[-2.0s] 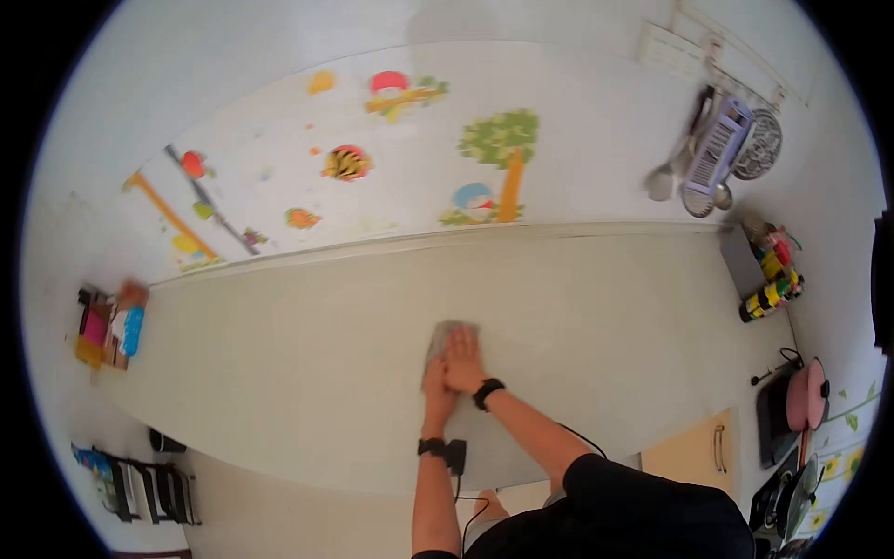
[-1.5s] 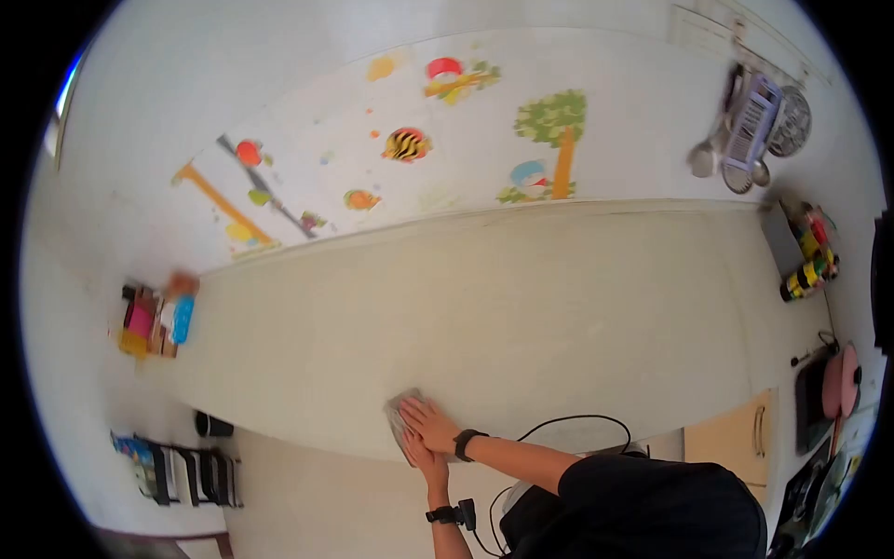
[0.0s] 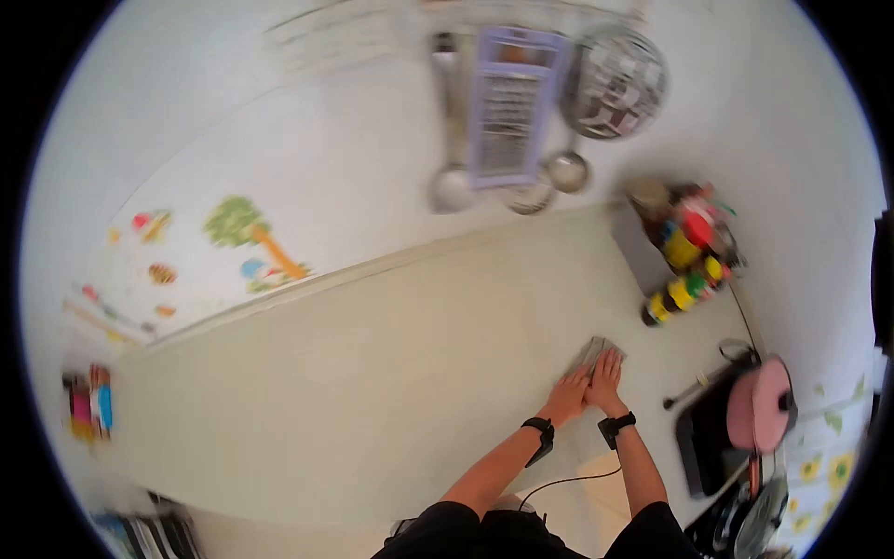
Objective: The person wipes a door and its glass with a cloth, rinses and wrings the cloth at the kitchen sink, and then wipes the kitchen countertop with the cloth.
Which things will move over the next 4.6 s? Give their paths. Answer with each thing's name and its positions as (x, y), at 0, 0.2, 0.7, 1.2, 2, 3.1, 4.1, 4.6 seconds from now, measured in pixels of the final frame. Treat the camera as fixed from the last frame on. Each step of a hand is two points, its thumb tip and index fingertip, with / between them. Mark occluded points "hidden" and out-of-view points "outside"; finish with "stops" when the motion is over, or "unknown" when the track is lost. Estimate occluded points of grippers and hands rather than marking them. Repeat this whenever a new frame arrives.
gray cleaning cloth: (592, 365) (503, 340) (241, 380) (201, 412) (437, 273) (435, 452) (380, 484) (497, 485)
left hand: (587, 399)/(589, 379) (493, 371)/(492, 354) (250, 406)/(244, 393) (224, 437)/(207, 421) (447, 313)/(445, 290) (435, 488)/(428, 463) (402, 500)/(387, 475) (477, 510)/(479, 493)
right hand: (585, 379)/(604, 352) (489, 353)/(507, 318) (244, 397)/(234, 366) (203, 427)/(195, 413) (436, 290)/(434, 270) (425, 466)/(433, 432) (390, 492)/(383, 468) (548, 479)/(551, 464)

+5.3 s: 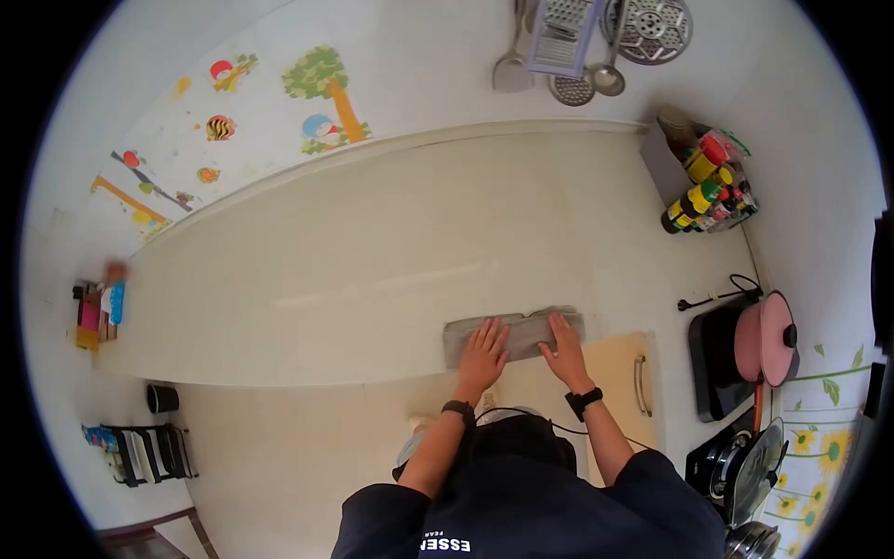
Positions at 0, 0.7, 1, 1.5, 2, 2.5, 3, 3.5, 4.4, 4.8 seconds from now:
gray cleaning cloth: (514, 337) (329, 367) (267, 372) (205, 369) (160, 369) (134, 369) (123, 364) (123, 367) (164, 347) (178, 360)
left hand: (506, 352)/(505, 327) (325, 384)/(319, 361) (268, 387)/(261, 365) (205, 376)/(199, 355) (160, 377)/(155, 360) (132, 373)/(129, 360) (122, 371)/(119, 359) (118, 367)/(116, 360) (166, 347)/(164, 330) (173, 369)/(169, 350)
right hand: (542, 345)/(552, 316) (339, 378)/(328, 349) (278, 391)/(264, 365) (211, 386)/(204, 362) (165, 382)/(158, 365) (137, 380)/(131, 364) (124, 377)/(119, 362) (120, 375)/(116, 362) (166, 360)/(162, 345) (186, 364)/(195, 361)

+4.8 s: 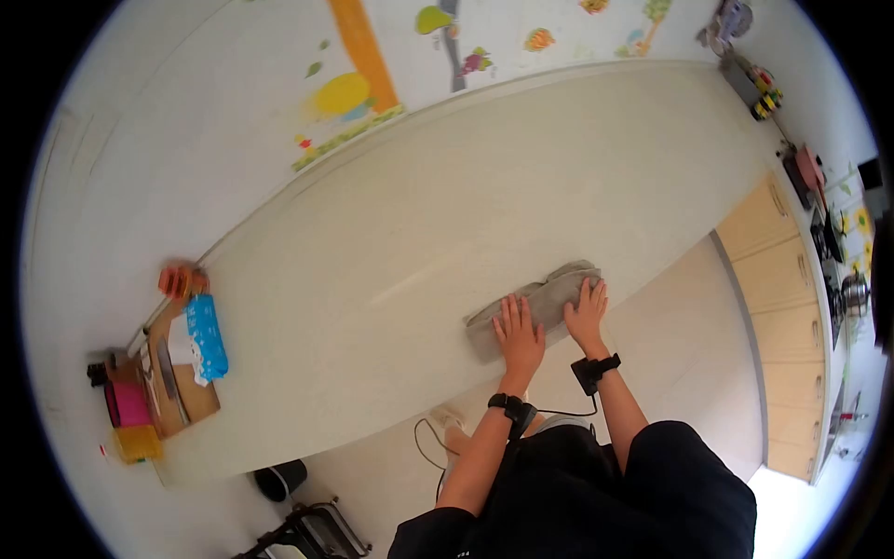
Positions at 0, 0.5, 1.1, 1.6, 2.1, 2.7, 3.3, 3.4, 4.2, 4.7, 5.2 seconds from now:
gray cleaning cloth: (535, 309) (337, 364) (274, 431) (396, 331) (585, 293) (533, 265) (317, 348) (292, 381) (251, 381) (242, 360) (233, 324)
left hand: (540, 326)/(522, 297) (352, 374)/(318, 365) (282, 435)/(256, 435) (394, 344)/(369, 322) (587, 318)/(587, 288) (545, 313)/(543, 284) (316, 378)/(321, 361) (295, 411)/(295, 394) (280, 402)/(260, 393) (277, 380)/(254, 372) (263, 343)/(243, 335)
right hand: (560, 303)/(588, 279) (335, 331)/(349, 299) (278, 418)/(270, 397) (416, 309)/(434, 282) (608, 276)/(631, 263) (536, 235)/(558, 211) (326, 334)/(330, 294) (295, 369)/(291, 331) (240, 366)/(228, 343) (229, 347)/(219, 325) (217, 306)/(216, 286)

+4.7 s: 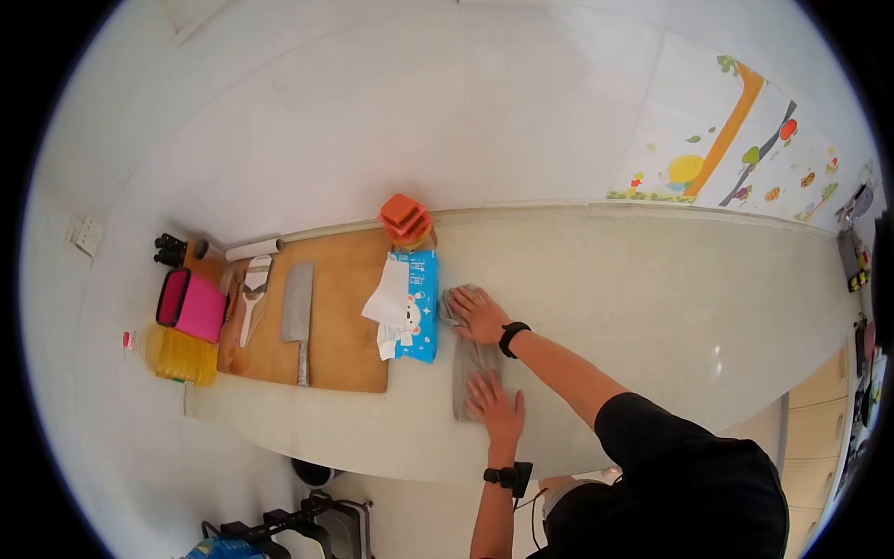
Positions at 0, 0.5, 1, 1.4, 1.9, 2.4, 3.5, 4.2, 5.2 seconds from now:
gray cleaning cloth: (474, 354) (471, 308) (569, 269) (670, 266) (766, 301) (767, 364) (521, 383) (668, 356) (781, 365)
left hand: (520, 393)/(489, 374) (513, 346)/(484, 326) (594, 318)/(575, 285) (685, 311)/(672, 280) (767, 340)/(767, 314) (761, 409)/(766, 383) (570, 427)/(548, 407) (709, 394)/(696, 367) (784, 406)/(782, 390)
right hand: (456, 331)/(450, 300) (452, 277)/(453, 253) (566, 240)/(566, 221) (670, 242)/(672, 225) (773, 288)/(778, 282) (774, 344)/(783, 337) (484, 359)/(481, 323) (639, 357)/(625, 331) (778, 345)/(786, 329)

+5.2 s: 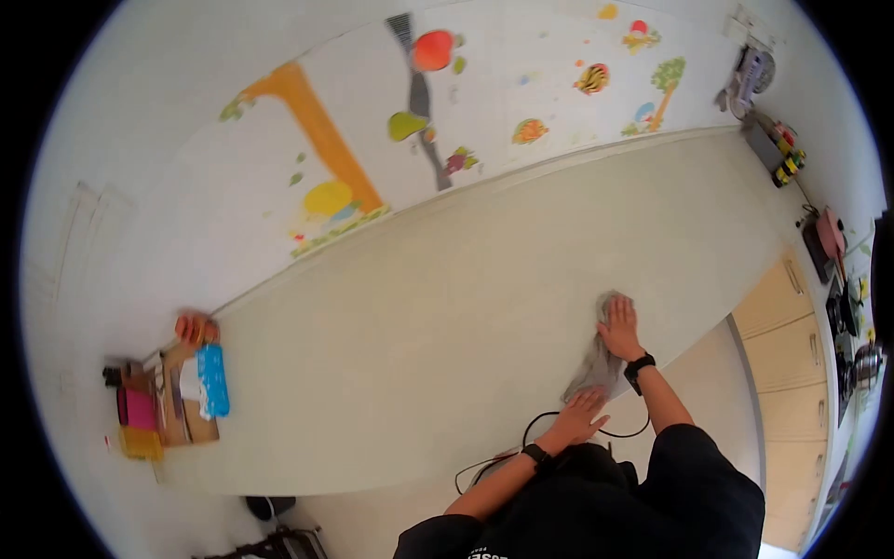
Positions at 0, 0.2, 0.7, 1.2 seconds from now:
gray cleaning cloth: (599, 356) (528, 389) (447, 426) (591, 337)
left hand: (605, 419)/(603, 394) (552, 437)/(546, 416) (510, 463)/(488, 440) (645, 374)/(622, 347)
right hand: (599, 326)/(614, 299) (507, 352)/(512, 319) (418, 418)/(402, 389) (562, 329)/(548, 303)

